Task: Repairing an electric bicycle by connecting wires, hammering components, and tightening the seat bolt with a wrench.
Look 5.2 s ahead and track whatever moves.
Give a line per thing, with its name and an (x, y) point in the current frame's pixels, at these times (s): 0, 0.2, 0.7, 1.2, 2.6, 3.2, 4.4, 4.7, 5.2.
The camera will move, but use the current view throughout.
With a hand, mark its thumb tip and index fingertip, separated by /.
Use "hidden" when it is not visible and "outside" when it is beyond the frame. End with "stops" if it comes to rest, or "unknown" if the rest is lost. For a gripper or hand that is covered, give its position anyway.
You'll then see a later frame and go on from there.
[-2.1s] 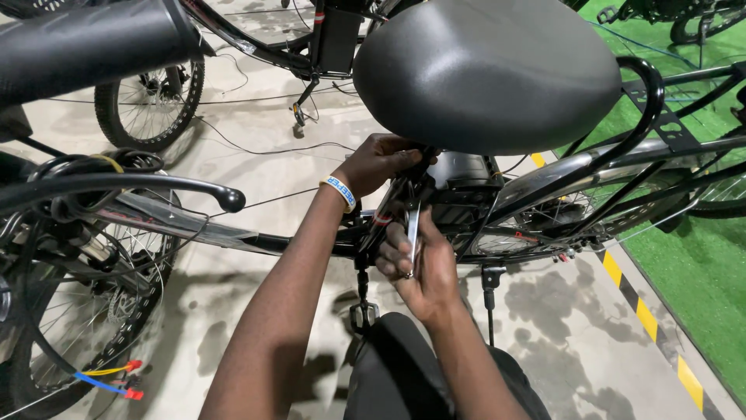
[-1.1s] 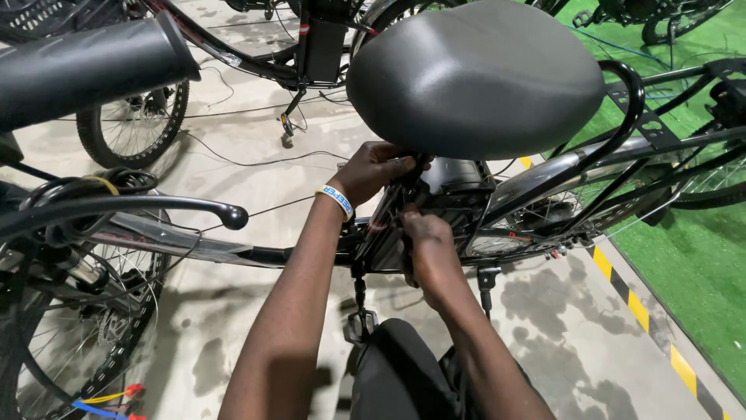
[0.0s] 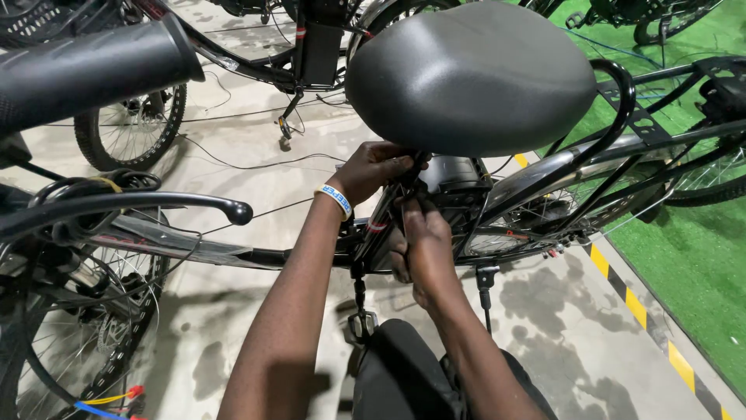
folding hex key multi-tool: (402, 231) (409, 232) (405, 219) (402, 234) (407, 219) (384, 243) (399, 243) (405, 239) (394, 231)
right hand: (410, 209)/(409, 207) (419, 215)/(414, 228) (410, 217)/(405, 224) (416, 219)/(408, 212) (406, 219)/(409, 248) (408, 207)/(398, 220) (400, 222)/(399, 237) (415, 215)/(402, 234) (408, 211)/(392, 230)

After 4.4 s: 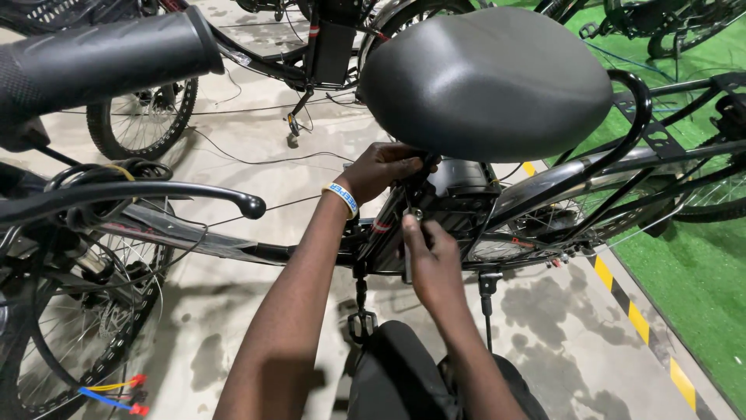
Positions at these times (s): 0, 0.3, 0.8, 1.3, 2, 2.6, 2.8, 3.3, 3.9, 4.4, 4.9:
folding hex key multi-tool: (410, 239) (416, 235) (405, 227) (404, 234) (417, 218) (412, 201) (412, 210) (393, 229) (414, 221) (414, 223) (407, 213)
right hand: (413, 217)/(410, 233) (428, 212)/(415, 230) (421, 207)/(403, 226) (432, 213)/(407, 239) (406, 225)/(428, 229) (413, 208)/(415, 237) (416, 215)/(412, 208) (426, 214)/(402, 227) (412, 212)/(420, 243) (408, 221)/(425, 236) (410, 223)/(428, 237)

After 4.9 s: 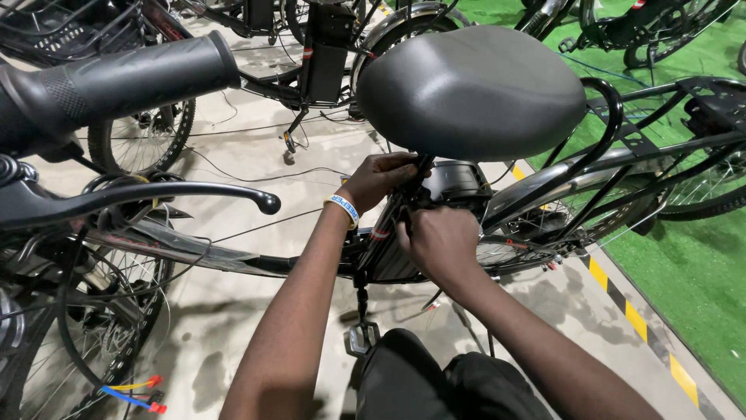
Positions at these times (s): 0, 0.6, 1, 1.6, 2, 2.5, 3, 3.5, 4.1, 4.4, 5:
folding hex key multi-tool: (407, 219) (400, 214) (411, 219) (400, 230) (417, 218) (410, 207) (396, 238) (417, 239) (414, 234) (415, 225) (419, 221)
right hand: (410, 229)/(428, 241) (415, 218)/(422, 233) (402, 222)/(436, 241) (416, 209)/(405, 217) (417, 214)/(426, 241) (417, 216)/(436, 236) (417, 215)/(406, 223) (421, 219)/(420, 237) (425, 218)/(406, 226) (404, 238)/(427, 219) (408, 231)/(427, 242)

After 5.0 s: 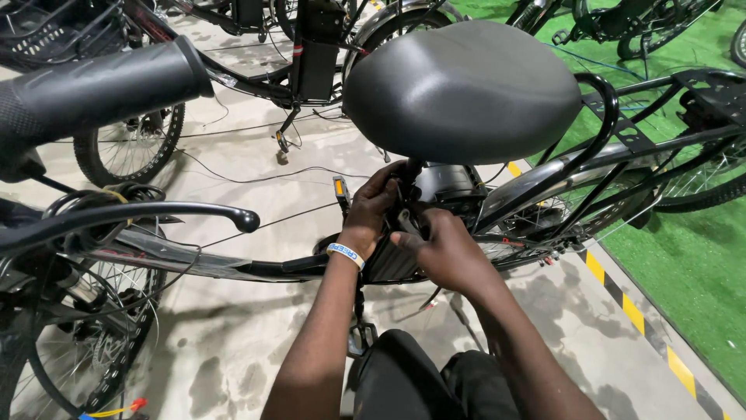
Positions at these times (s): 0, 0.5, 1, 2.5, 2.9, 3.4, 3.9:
folding hex key multi-tool: (409, 224) (398, 200) (403, 215) (402, 233) (400, 234) (396, 220) (403, 234)
left hand: (397, 182)/(404, 161) (393, 183)/(399, 165) (391, 185)/(400, 170) (392, 203)/(403, 208) (390, 201)/(401, 207) (385, 199)/(399, 204) (392, 199)/(397, 203)
right hand: (398, 235)/(418, 246) (421, 236)/(413, 226) (415, 224)/(411, 231) (391, 243)/(404, 236) (396, 248)/(402, 233) (412, 236)/(402, 231) (420, 244)/(421, 240)

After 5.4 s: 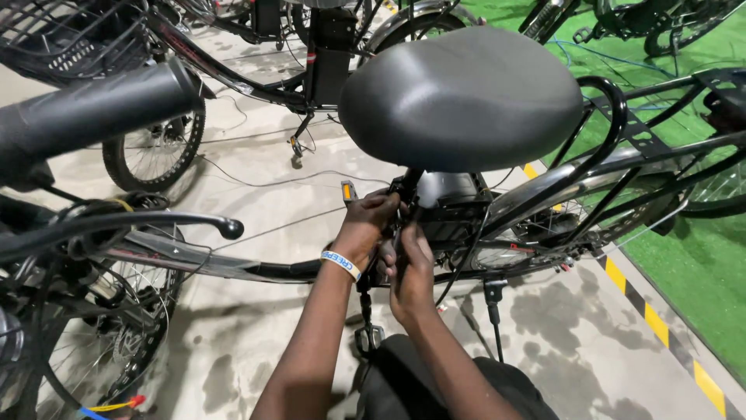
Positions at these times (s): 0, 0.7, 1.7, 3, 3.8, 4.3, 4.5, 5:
left hand: (399, 202)/(403, 214) (392, 203)/(399, 204) (389, 204)/(399, 204) (392, 215)/(399, 212) (389, 214)/(397, 212) (388, 206)/(397, 208) stops
right hand: (411, 225)/(399, 232) (389, 242)/(410, 245) (411, 254)/(420, 233) (396, 242)/(401, 236) (393, 259)/(401, 249) (406, 246)/(408, 248) (398, 257)/(414, 252) (391, 251)/(412, 246)

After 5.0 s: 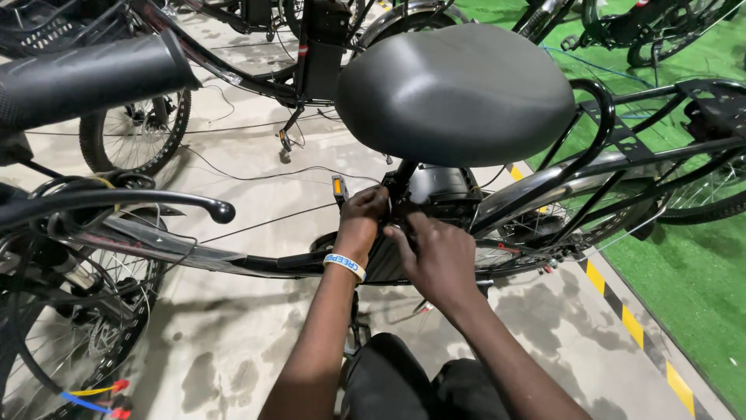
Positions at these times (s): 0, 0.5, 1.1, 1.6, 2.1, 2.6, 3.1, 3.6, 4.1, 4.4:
folding hex key multi-tool: (404, 224) (570, 82) outside outside outside outside outside outside outside outside
black bicycle saddle: (455, 96) (473, 116) (461, 105) (447, 96) (454, 101) (446, 108) (453, 107) (453, 106) (454, 109) (458, 99)
left hand: (387, 194)/(391, 197) (423, 58)/(400, 59) outside/(376, 5) outside/(367, 100) (480, 14)/(467, 113) outside/(448, 94) outside/(454, 76) outside/(443, 91) outside/(434, 97) outside/(458, 81)
right hand: (391, 237)/(411, 233) (573, 60)/(558, 89) (484, 10)/outside outside outside/(416, 5) outside/(435, 16) outside/(448, 5) outside/(423, 13) outside/(429, 3) outside

